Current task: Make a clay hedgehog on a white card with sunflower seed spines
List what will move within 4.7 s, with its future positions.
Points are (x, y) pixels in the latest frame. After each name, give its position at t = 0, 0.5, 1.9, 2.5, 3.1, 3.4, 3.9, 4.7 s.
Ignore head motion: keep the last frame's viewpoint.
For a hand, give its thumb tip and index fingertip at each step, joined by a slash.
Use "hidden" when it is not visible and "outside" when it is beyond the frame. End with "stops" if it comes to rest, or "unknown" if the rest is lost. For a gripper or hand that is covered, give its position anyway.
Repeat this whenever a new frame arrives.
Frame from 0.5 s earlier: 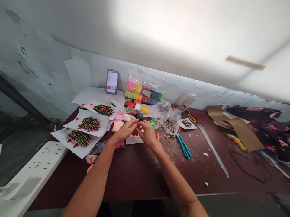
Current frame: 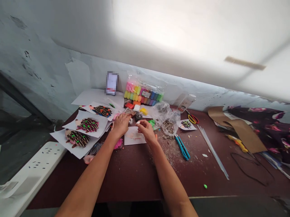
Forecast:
small bag of white clay: (129, 120) (129, 122) (130, 125) (133, 127) (134, 129) (133, 127) (132, 125) (131, 129)
left hand: (127, 121)/(133, 116) (129, 123)/(131, 119) (129, 127)/(132, 123) (130, 128)/(134, 125) (132, 131)/(136, 125) (135, 130)/(136, 125) (137, 125)/(137, 125) (137, 122)/(134, 124)
right hand: (138, 124)/(138, 122) (140, 126)/(139, 126) (141, 126)/(139, 122) (137, 127)/(137, 127) (138, 127)/(137, 126) (137, 127)/(135, 128) (135, 127)/(133, 125) (137, 126)/(137, 126)

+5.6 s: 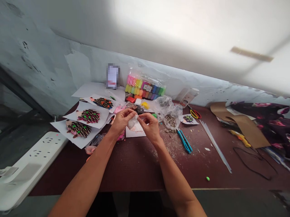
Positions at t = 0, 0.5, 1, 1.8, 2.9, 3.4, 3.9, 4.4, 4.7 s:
white card with clay hedgehog body: (136, 130) (136, 130) (136, 130) (136, 130) (140, 131) (142, 131) (141, 131) (139, 131) (138, 131)
small bag of white clay: (132, 122) (133, 122) (133, 122) (130, 109) (130, 112) stops
left hand: (138, 112)/(135, 115) (140, 115)/(138, 118) (137, 115)/(135, 119) (128, 116)/(132, 116) (130, 122)/(134, 122) (134, 137)/(139, 122) stops
right hand: (138, 118)/(138, 119) (137, 119)/(137, 121) (136, 119)/(135, 120) (141, 106)/(138, 107) (147, 122)/(145, 122) (149, 125)/(147, 125) (146, 127)/(144, 127) (141, 129)/(140, 130) (139, 129)/(138, 129)

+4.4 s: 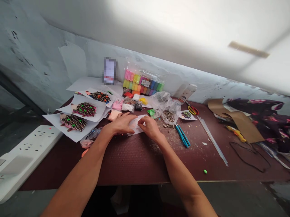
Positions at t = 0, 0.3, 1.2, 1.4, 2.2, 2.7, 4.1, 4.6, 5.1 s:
small clear bag of brown clay: (130, 101) (130, 101) (130, 101) (130, 101) (130, 101) (130, 101) (129, 101) (131, 102) (135, 105)
left hand: (133, 132)/(138, 118) (133, 132)/(138, 119) (133, 132)/(138, 118) (133, 132)/(138, 118) (123, 118)/(130, 114) (122, 114)/(128, 112) (124, 113)/(130, 110) (123, 115)/(128, 112) (135, 106)/(135, 106)
right hand: (139, 124)/(138, 125) (137, 124)/(136, 124) (141, 127)/(136, 126) (140, 127)/(135, 127) (148, 118)/(145, 117) (147, 117)/(143, 114) (135, 106)/(131, 103) unknown

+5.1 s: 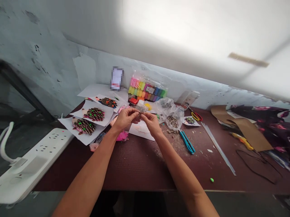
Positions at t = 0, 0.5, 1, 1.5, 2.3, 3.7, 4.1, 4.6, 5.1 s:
small clear bag of brown clay: (140, 110) (142, 113) (140, 117) (141, 120) (140, 119) (139, 119) (139, 120) (139, 118) (138, 120)
left hand: (141, 112)/(140, 112) (142, 116)/(140, 117) (141, 118)/(139, 121) (141, 120)/(140, 121) (140, 121)/(139, 116) (141, 121)/(140, 115) (142, 119)/(141, 117) (141, 117)/(141, 114) (140, 120)/(139, 119)
right hand: (140, 114)/(139, 117) (145, 115)/(145, 118) (142, 117)/(142, 120) (141, 121)/(142, 122) (141, 122)/(139, 122) (139, 122)/(138, 123) (140, 121)/(140, 124) (141, 118)/(140, 121) (139, 121)/(139, 124)

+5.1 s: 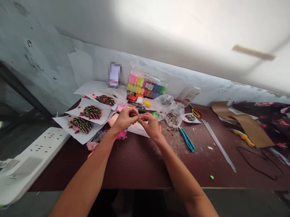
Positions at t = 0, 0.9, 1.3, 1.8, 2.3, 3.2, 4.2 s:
small clear bag of brown clay: (136, 118) (132, 121) (130, 121) (129, 122) (130, 122) (132, 123) (126, 129)
left hand: (139, 117)/(138, 116) (144, 112)/(140, 119) (143, 113)/(138, 116) (142, 113)/(138, 116) (140, 110)/(134, 118) (143, 113)/(137, 121) (127, 126)/(130, 124)
right hand: (138, 118)/(138, 122) (140, 114)/(139, 115) (140, 115)/(138, 114) (141, 117)/(138, 114) (141, 115)/(139, 114) (138, 116)/(138, 117) (139, 121)/(136, 122)

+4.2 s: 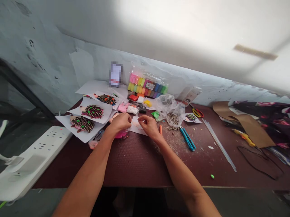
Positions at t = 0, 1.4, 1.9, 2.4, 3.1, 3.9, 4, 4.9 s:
small clear bag of brown clay: (127, 128) hidden (127, 129) (127, 129) (127, 130) hidden hidden (137, 111)
right hand: (140, 121)/(137, 121) (134, 121)/(132, 121) (136, 122)/(131, 122) (137, 124)/(131, 123) (136, 124)/(131, 123) (148, 119)/(144, 118) (146, 119)/(142, 117) (139, 112)/(138, 115)

